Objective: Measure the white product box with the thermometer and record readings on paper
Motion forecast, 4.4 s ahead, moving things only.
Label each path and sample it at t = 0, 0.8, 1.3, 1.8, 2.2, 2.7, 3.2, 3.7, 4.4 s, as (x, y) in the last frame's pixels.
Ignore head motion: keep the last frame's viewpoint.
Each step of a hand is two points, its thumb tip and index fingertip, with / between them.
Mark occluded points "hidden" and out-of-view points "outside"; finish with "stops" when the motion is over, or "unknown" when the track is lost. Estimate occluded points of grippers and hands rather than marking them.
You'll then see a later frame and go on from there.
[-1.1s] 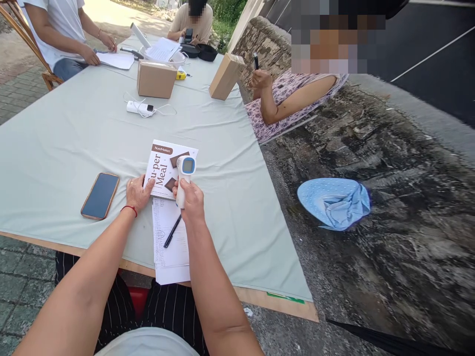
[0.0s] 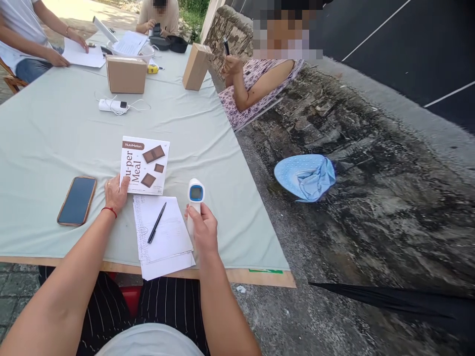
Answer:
white Super Meal product box: (144, 166) (145, 166) (154, 168) stops
white and blue infrared thermometer: (195, 201) (197, 211) stops
black pen: (157, 222) (158, 226) (182, 206) (168, 209) stops
left hand: (126, 175)/(129, 178) (130, 181)/(127, 172) (142, 204)/(126, 169) stops
right hand: (189, 207)/(187, 204) (169, 213)/(161, 208) (159, 204)/(159, 205) (150, 208)/(149, 208) stops

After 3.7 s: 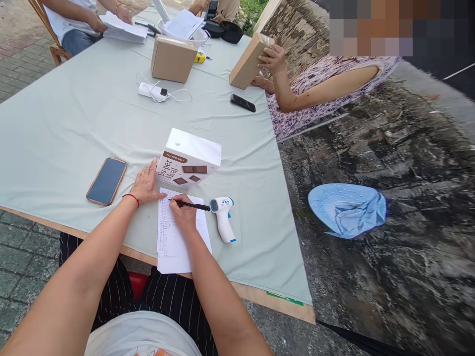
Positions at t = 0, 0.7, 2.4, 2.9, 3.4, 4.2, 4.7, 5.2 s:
white Super Meal product box: (189, 160) (189, 160) (181, 161) (178, 159) (175, 153) (186, 150) (179, 151) (176, 150)
black pen: (191, 205) (190, 205) (208, 196) (206, 189) (204, 188) (209, 186) (206, 186) (189, 205)
left hand: (165, 196)/(157, 157) (164, 196)/(157, 158) (157, 180)/(158, 160) (154, 177)/(155, 163) (156, 176)/(149, 157) (161, 179)/(154, 150) (161, 170)/(153, 154) (160, 167)/(152, 153)
right hand: (173, 202)/(171, 202) (174, 202)/(172, 202) (190, 193)/(193, 182) (184, 188)/(177, 184) (183, 190)/(182, 175) (186, 190)/(187, 174) (184, 188)/(186, 174) (186, 216)/(183, 216)

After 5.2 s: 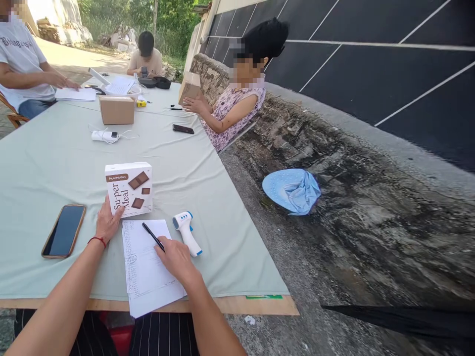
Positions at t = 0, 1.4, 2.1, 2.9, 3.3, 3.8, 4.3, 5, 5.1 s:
white Super Meal product box: (130, 189) (134, 190) (133, 191) (132, 191) (131, 189) (133, 190) (140, 191) (148, 193) (150, 193)
white and blue infrared thermometer: (186, 231) (139, 220) (142, 220) (152, 226) (172, 232) (187, 224) (193, 238) stops
black pen: (154, 236) (168, 257) (168, 257) (168, 257) (168, 257) (168, 257) (160, 243) (148, 236) (156, 236)
left hand: (122, 205)/(115, 194) (123, 207)/(117, 195) (123, 207)/(118, 196) (123, 205)/(117, 195) (123, 204)/(117, 194) (129, 208)/(118, 195) (131, 212)/(120, 194) (136, 223)/(123, 196) (135, 222)/(123, 197)
right hand: (158, 247)/(156, 248) (139, 226)/(141, 233) (143, 225)/(141, 236) (152, 233)/(150, 238) (169, 242)/(162, 236) (184, 234)/(191, 226) (170, 243)/(171, 242) (148, 233)/(145, 230) (149, 232)/(150, 231)

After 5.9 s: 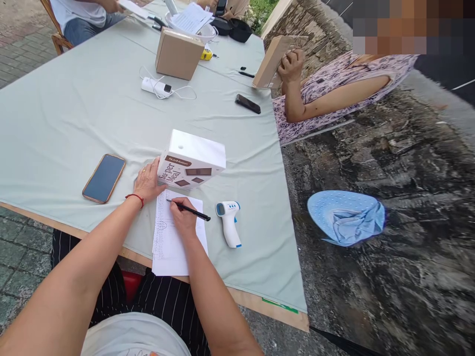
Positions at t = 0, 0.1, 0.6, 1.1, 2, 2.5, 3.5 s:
black pen: (189, 210) (189, 210) (192, 211) (191, 210) (193, 212) (198, 213) (205, 224)
right hand: (173, 203)/(171, 203) (172, 203)/(170, 203) (172, 203)/(170, 204) (173, 203)/(171, 204) (174, 204)/(173, 205) (176, 204)/(174, 204) (203, 211)/(197, 197)

